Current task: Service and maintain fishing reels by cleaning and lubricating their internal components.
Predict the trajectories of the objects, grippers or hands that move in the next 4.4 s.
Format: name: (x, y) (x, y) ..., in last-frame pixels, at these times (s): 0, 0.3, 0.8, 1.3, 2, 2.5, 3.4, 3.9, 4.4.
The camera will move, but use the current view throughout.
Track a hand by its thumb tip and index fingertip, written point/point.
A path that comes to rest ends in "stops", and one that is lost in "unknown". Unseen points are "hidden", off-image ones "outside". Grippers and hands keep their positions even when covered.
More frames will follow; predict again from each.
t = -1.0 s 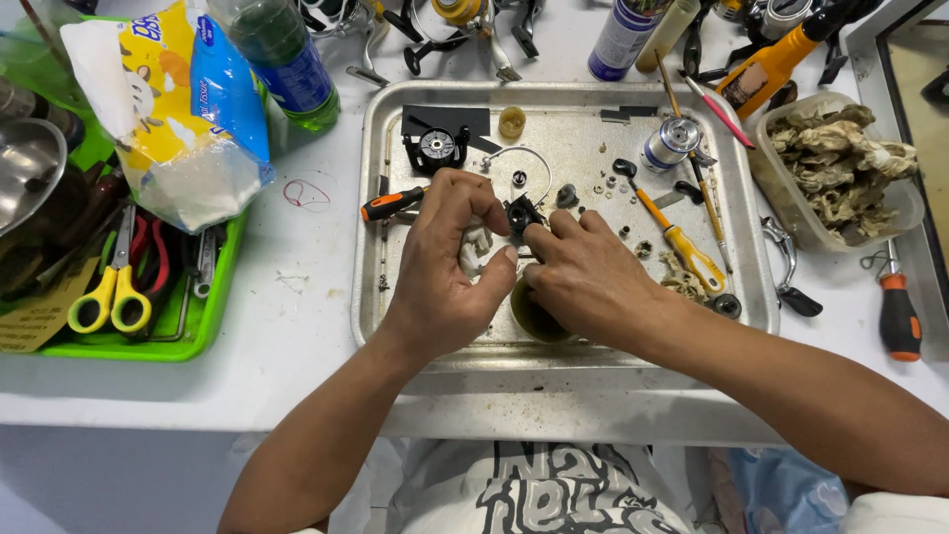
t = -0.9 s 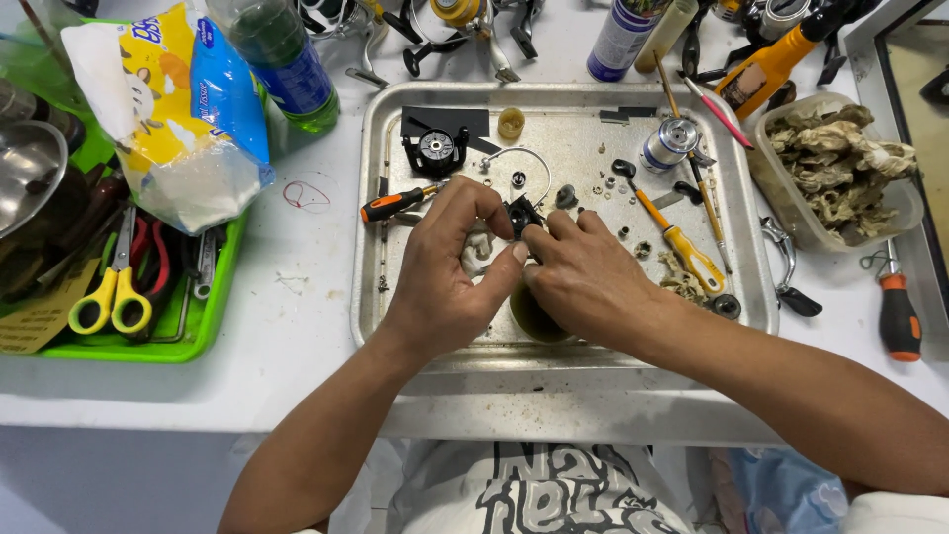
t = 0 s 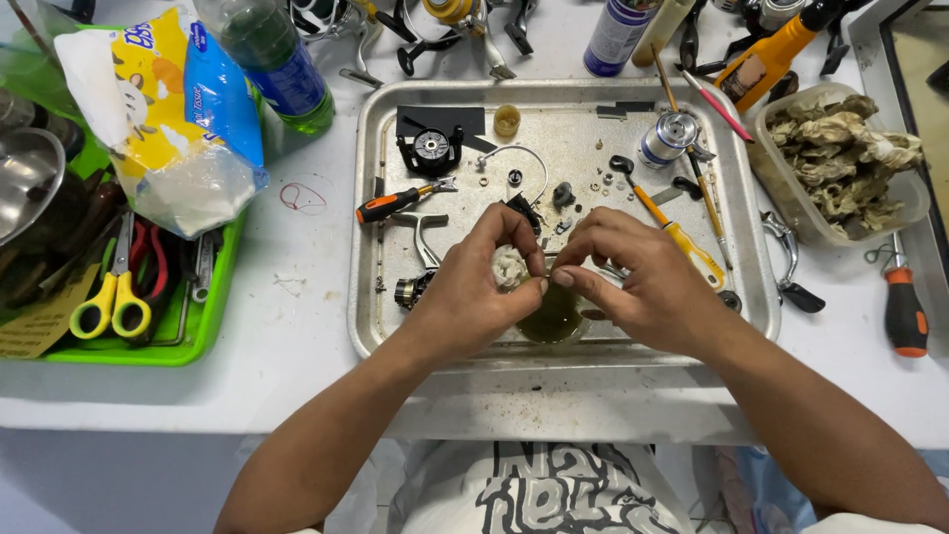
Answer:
wooden-handled toothbrush: hidden (653, 318) (653, 318) (663, 317) (656, 294) (650, 290) (637, 269) (641, 267) (634, 272)
left hand: (538, 289)/(538, 254) (517, 279)/(510, 232) (532, 276)/(514, 230) (546, 278)/(530, 245) (542, 281)/(521, 246) (539, 285)/(521, 249) (535, 295)/(526, 265) stops
right hand: (558, 275)/(558, 268) (580, 320)/(555, 246) (599, 304)/(584, 249) (633, 325)/(626, 307) (647, 302)/(609, 279) (631, 300)/(614, 300) (611, 279)/(602, 277) (614, 284)/(609, 274) (609, 291)/(603, 281)

